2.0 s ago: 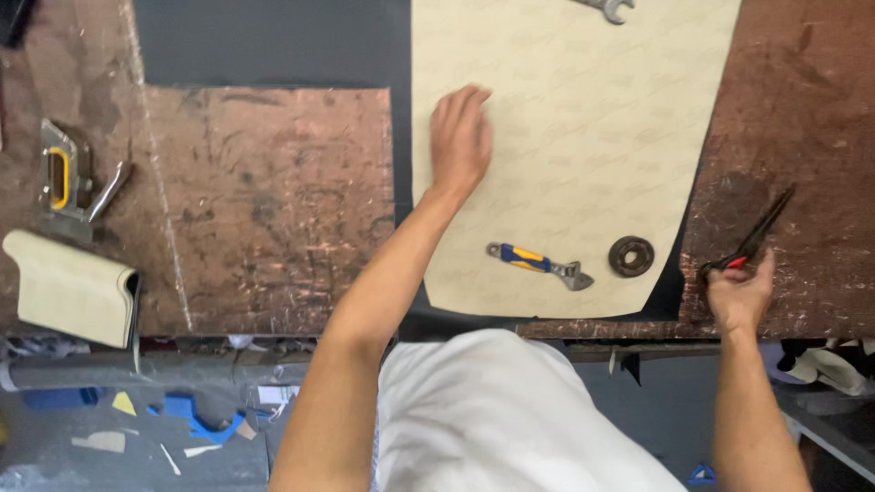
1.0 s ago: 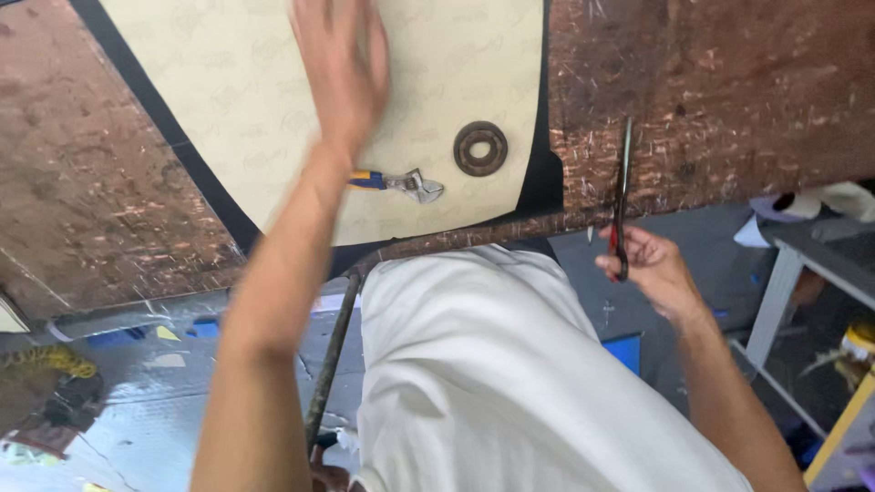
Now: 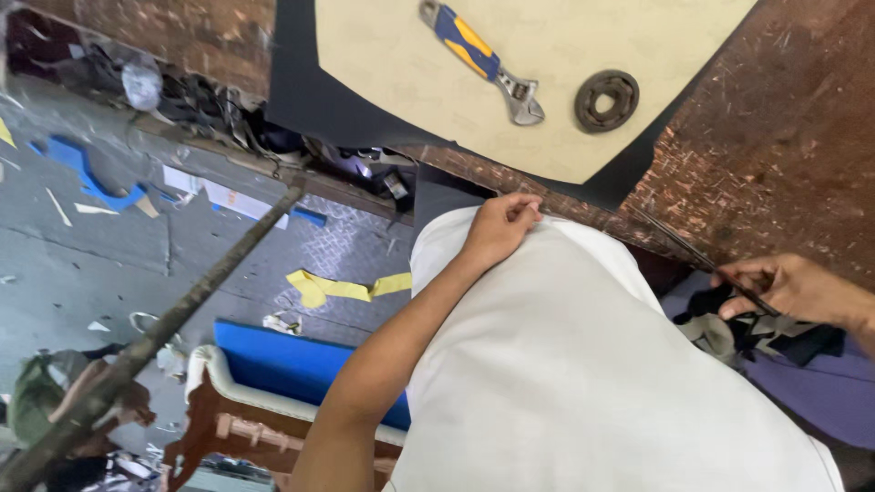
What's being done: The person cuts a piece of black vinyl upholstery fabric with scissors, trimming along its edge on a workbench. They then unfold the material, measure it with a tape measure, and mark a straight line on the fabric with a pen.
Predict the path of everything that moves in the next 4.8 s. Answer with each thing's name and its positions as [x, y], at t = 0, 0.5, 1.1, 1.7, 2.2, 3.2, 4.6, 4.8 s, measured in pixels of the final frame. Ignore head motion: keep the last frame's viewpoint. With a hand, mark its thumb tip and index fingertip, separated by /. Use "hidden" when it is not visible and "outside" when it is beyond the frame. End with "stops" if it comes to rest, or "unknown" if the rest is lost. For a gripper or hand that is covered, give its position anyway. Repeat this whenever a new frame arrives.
black scissors with red handle: [711, 267] [669, 217] [670, 203] [672, 192] [673, 185] [654, 188] [599, 181] [590, 177]
black vinyl sheet with cream backing: [314, 102] [577, 195] [584, 200] [583, 198] [581, 196] [577, 198] [553, 202] [545, 199]
left hand: [536, 207]/[541, 201] [587, 195]/[594, 206] [593, 194]/[599, 202] [595, 191]/[600, 199] [582, 183]/[587, 187] [585, 183]/[590, 187] [584, 194]/[587, 199] [583, 197]/[584, 200]
right hand: [718, 311]/[722, 280] [702, 269]/[678, 232] [710, 253]/[688, 222] [709, 238]/[694, 213] [712, 232]/[700, 203] [683, 232]/[672, 206] [623, 229]/[618, 206] [611, 225]/[608, 204]

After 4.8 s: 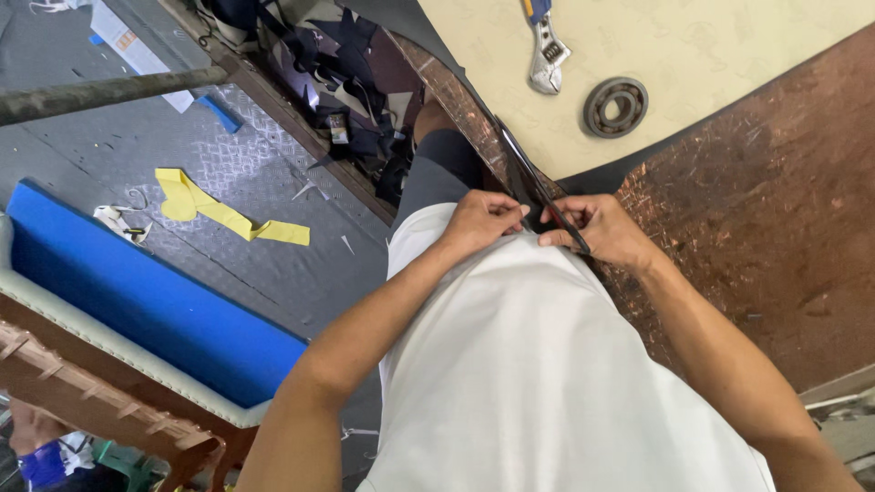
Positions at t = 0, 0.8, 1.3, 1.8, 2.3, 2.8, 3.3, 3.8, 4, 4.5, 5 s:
black scissors with red handle: [543, 193] [520, 164] [514, 158] [506, 158] [483, 157] [482, 157] [536, 131] [550, 109] [551, 107] [549, 107] [524, 141]
black vinyl sheet with cream backing: [517, 178] [505, 167] [502, 166] [484, 173] [446, 173] [445, 169] [444, 165] [441, 168] [441, 168] [438, 162] [458, 93]
left hand: [526, 210]/[523, 215] [514, 215]/[514, 218] [512, 217]/[514, 218] [487, 219]/[484, 220] [436, 213]/[432, 212] [435, 215]/[429, 216] [434, 216]/[428, 216] [433, 216]/[426, 216] [432, 216]/[425, 215] [431, 214]/[423, 214] [457, 129]/[432, 102]
right hand: [542, 243]/[545, 225] [520, 219]/[525, 203] [514, 212]/[519, 197] [500, 218]/[502, 199] [468, 211]/[472, 201] [464, 207]/[475, 205] [554, 180]/[550, 174] [577, 163]/[575, 145] [578, 163]/[578, 142] [572, 166]/[576, 139] [524, 197]/[534, 184]

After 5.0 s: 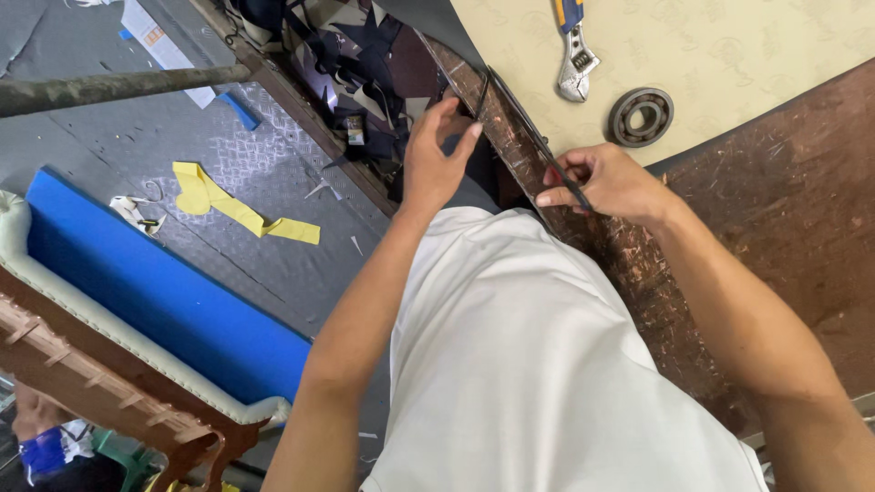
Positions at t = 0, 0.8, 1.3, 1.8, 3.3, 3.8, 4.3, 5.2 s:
black scissors with red handle: [544, 148] [538, 148] [535, 133] [555, 98] [513, 84] [505, 70] [491, 55] [476, 63]
black vinyl sheet with cream backing: [480, 98] [484, 93] [443, 22] outside outside outside outside outside
left hand: [477, 134]/[454, 106] [484, 119]/[480, 123] [500, 117]/[496, 117] [482, 15]/[443, 5] [456, 16]/outside [459, 16]/outside [460, 30]/outside [429, 63]/[424, 10]
right hand: [542, 203]/[552, 191] [527, 197]/[541, 185] [526, 179]/[539, 167] [550, 152]/[554, 144] [506, 146]/[519, 141] [492, 125]/[504, 122] [475, 113]/[488, 111] [451, 111]/[465, 110]

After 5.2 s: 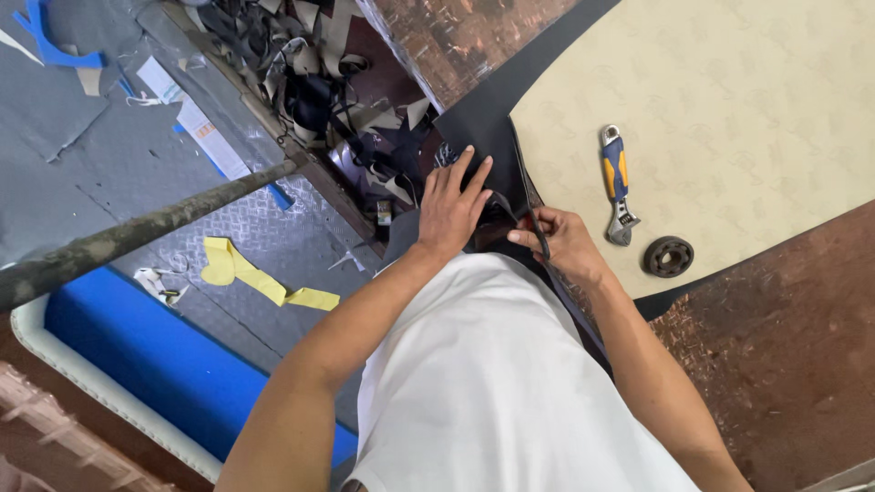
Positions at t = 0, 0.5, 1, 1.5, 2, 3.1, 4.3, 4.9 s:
black scissors with red handle: [529, 198] [503, 201] [453, 226] [441, 201] [447, 177] [478, 142] [497, 122] [499, 118]
black vinyl sheet with cream backing: [481, 130] [473, 119] [477, 129] [477, 118] [482, 107] [499, 97] [531, 70] [545, 59]
left hand: [488, 193]/[488, 158] [506, 197]/[485, 185] [421, 165]/[419, 158] [413, 129]/[418, 121] [398, 128]/[403, 125] [385, 127]/[380, 134] [463, 90]/[465, 86] [523, 76]/[517, 77]
right hand: [509, 234]/[518, 231] [485, 237]/[498, 242] [415, 256]/[423, 249] [394, 219]/[404, 220] [399, 193]/[411, 197] [428, 152]/[439, 158] [450, 130]/[454, 136] [447, 126]/[455, 131]

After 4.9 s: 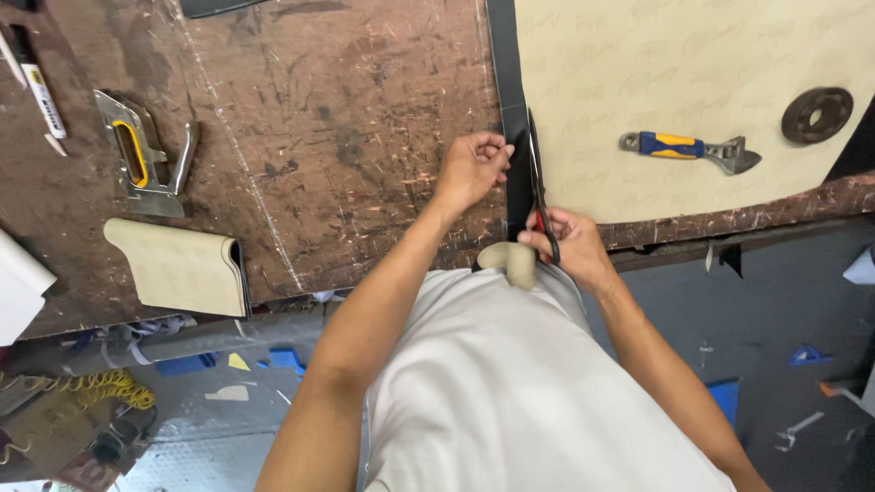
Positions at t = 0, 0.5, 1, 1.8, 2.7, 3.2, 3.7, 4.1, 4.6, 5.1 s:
black scissors with red handle: [539, 187] [540, 183] [539, 181] [535, 139] [530, 43] outside outside outside outside outside
black vinyl sheet with cream backing: [511, 116] [514, 124] [514, 125] [513, 92] outside outside outside outside outside outside
left hand: [516, 145]/[512, 146] [511, 157]/[509, 157] [512, 159]/[510, 158] [511, 165]/[511, 170] [517, 183]/[515, 190] [522, 190]/[518, 197] [528, 192]/[524, 199] [530, 196]/[527, 203] [484, 159]/[489, 154] outside
right hand: [522, 238]/[528, 229] [522, 236]/[528, 225] [520, 230]/[528, 223] [515, 189]/[522, 184] [506, 98]/[514, 97] [503, 40]/[513, 45] outside outside outside outside/[492, 5]

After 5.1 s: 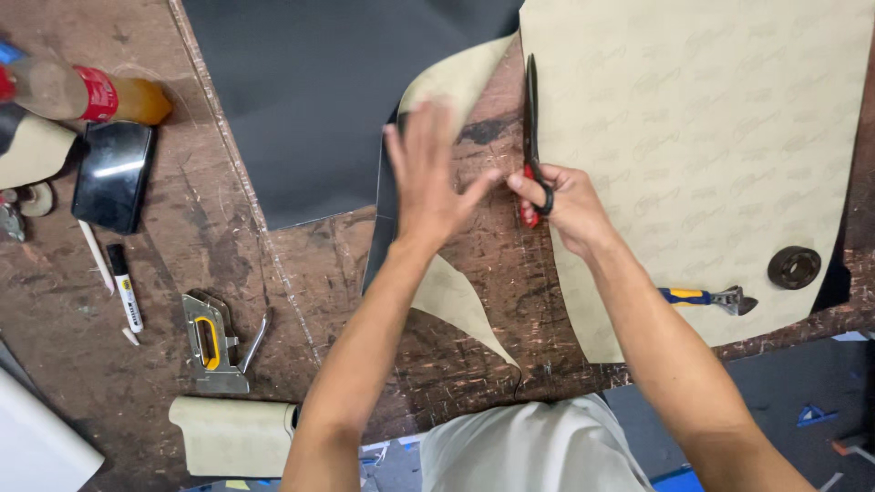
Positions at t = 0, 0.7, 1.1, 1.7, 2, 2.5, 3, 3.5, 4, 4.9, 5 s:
black scissors with red handle: [530, 148] [487, 92] [484, 81] [503, 83] [517, 78] [533, 72] [534, 50] [534, 28] [541, 38] [717, 364] [712, 353]
black vinyl sheet with cream backing: [342, 107] [332, 86] [327, 80] [326, 74] [326, 75] [327, 73] [322, 74] [315, 72] [299, 64] [421, 119] [421, 119]
left hand: [475, 165]/[424, 102] [440, 98]/[427, 65] [433, 99]/[422, 67] [425, 98]/[421, 80] [421, 98]/[418, 82] [419, 97]/[415, 85] [415, 99]/[411, 85] [410, 100]/[406, 84] [392, 92]/[377, 72] [641, 218]/[655, 164] [704, 251]/[724, 199]
right hand: [513, 178]/[513, 182] [465, 106]/[459, 120] [463, 94]/[448, 108] [482, 103]/[480, 121] [495, 105]/[498, 121] [516, 106]/[521, 117] [516, 88]/[524, 97] [512, 57]/[520, 70] [525, 83]/[531, 90] [703, 402]/[701, 393] [697, 394]/[695, 384]

